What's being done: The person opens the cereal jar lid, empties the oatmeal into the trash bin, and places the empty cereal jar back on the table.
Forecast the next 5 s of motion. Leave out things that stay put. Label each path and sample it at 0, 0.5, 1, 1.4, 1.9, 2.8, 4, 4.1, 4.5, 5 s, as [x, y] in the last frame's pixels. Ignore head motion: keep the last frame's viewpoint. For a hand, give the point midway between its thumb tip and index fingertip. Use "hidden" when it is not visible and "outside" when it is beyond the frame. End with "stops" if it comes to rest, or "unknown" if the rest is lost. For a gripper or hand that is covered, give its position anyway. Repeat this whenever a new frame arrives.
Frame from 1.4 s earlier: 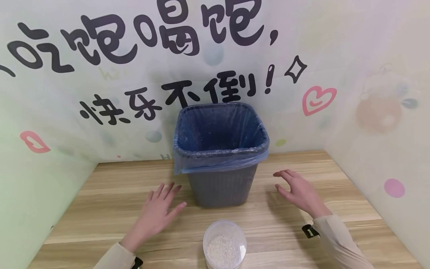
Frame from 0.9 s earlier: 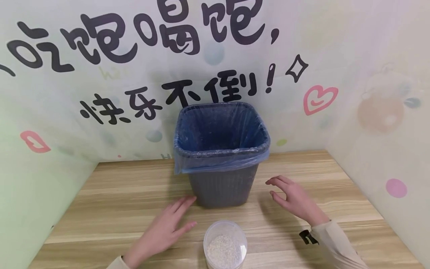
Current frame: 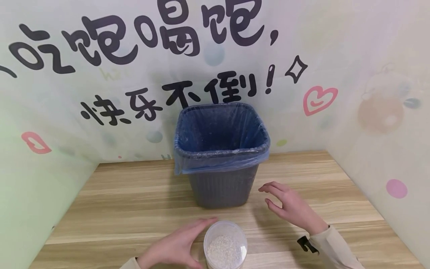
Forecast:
clear plastic oatmeal jar: [225, 250] [225, 249] [226, 249] [227, 248] [220, 236] [218, 220] [215, 229] stops
clear round jar lid: [226, 244] [226, 243] [227, 244] [227, 243] [223, 231] [224, 215] [234, 222] [234, 223] stops
left hand: [213, 243] [221, 244] [222, 246] [221, 243] [217, 233] [219, 216] [224, 222] stops
right hand: [262, 196] [263, 197] [263, 199] [262, 200] [258, 202] [234, 210] [226, 223] [226, 224] [226, 228] [226, 231]

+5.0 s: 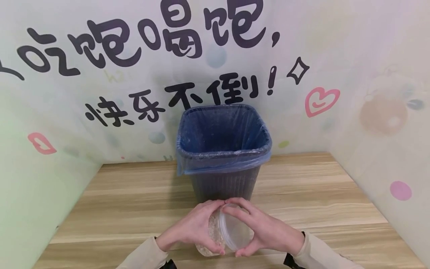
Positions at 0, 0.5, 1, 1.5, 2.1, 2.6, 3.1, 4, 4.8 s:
clear plastic oatmeal jar: [215, 232] [217, 230] [212, 236] [209, 243] [208, 245] [214, 233] [215, 230] [214, 234] [208, 238]
clear round jar lid: [236, 227] [240, 226] [237, 233] [232, 243] [233, 243] [235, 230] [234, 227] [234, 231] [234, 232]
left hand: [227, 226] [225, 228] [222, 232] [220, 241] [219, 243] [220, 232] [221, 229] [221, 231] [213, 233]
right hand: [228, 231] [233, 230] [230, 243] [230, 257] [227, 264] [234, 234] [234, 224] [229, 234] [231, 242]

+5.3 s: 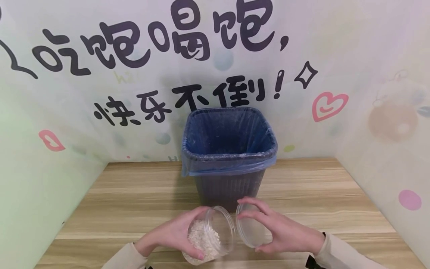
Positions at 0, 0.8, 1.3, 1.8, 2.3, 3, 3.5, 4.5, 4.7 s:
clear plastic oatmeal jar: [208, 236] [193, 223] [184, 214] [177, 203] [172, 203] [163, 201] [159, 196] [157, 188] [155, 187]
clear round jar lid: [253, 225] [267, 223] [275, 227] [278, 228] stops
left hand: [209, 232] [191, 221] [181, 213] [175, 202] [170, 201] [160, 200] [158, 195] [155, 187] [153, 184]
right hand: [247, 233] [263, 225] [271, 230] [272, 232] [271, 219] [279, 165] [279, 134] [265, 133] [265, 133]

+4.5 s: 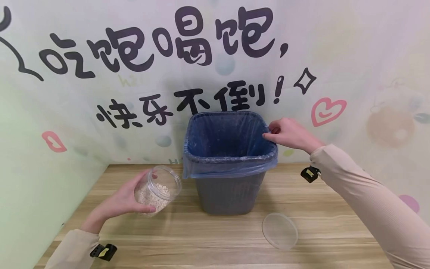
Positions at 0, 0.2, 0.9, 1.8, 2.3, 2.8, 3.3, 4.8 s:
clear plastic oatmeal jar: [158, 190] [156, 189] [151, 171] [157, 144] [160, 135] [165, 126] [168, 121] [175, 119]
left hand: [156, 188] [155, 186] [150, 170] [155, 142] [158, 133] [164, 125] [165, 119] [178, 118]

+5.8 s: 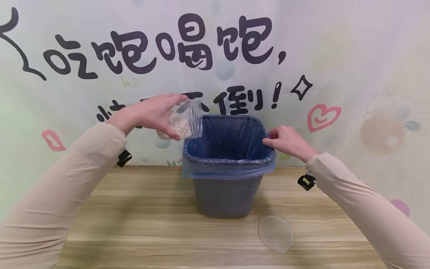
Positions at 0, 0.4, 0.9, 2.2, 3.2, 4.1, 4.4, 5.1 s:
clear plastic oatmeal jar: [179, 120] [181, 119] [182, 120] [186, 119] stops
left hand: [184, 118] [185, 118] [186, 118] [190, 118] stops

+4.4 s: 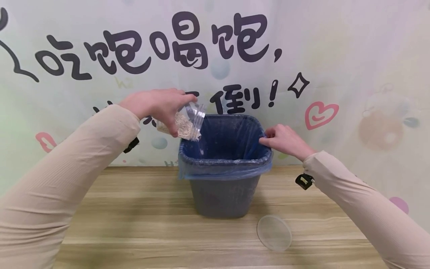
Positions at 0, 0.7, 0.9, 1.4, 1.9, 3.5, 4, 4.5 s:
clear plastic oatmeal jar: [183, 120] [185, 120] [185, 120] [186, 120] [187, 120] [190, 121] stops

